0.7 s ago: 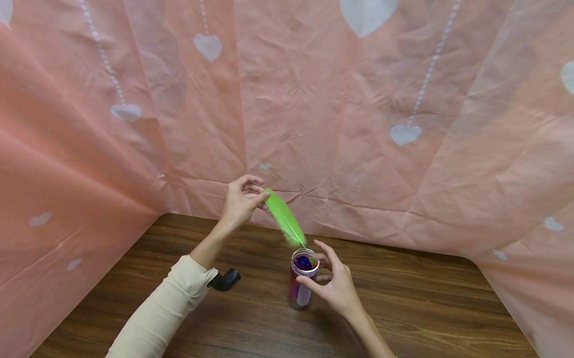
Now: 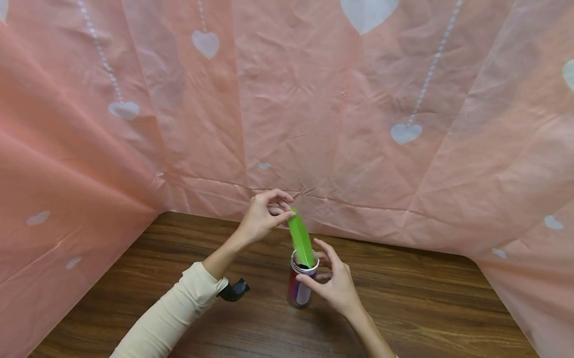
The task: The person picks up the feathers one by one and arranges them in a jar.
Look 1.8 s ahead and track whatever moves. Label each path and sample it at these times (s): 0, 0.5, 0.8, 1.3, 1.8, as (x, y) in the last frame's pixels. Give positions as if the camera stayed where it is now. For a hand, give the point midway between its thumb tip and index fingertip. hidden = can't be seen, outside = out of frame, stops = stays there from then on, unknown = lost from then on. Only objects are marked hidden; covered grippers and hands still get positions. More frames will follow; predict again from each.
bright green feather: (301, 241) (306, 254) (308, 259) stops
left hand: (298, 209) (312, 233) (317, 244) (320, 252) (319, 253)

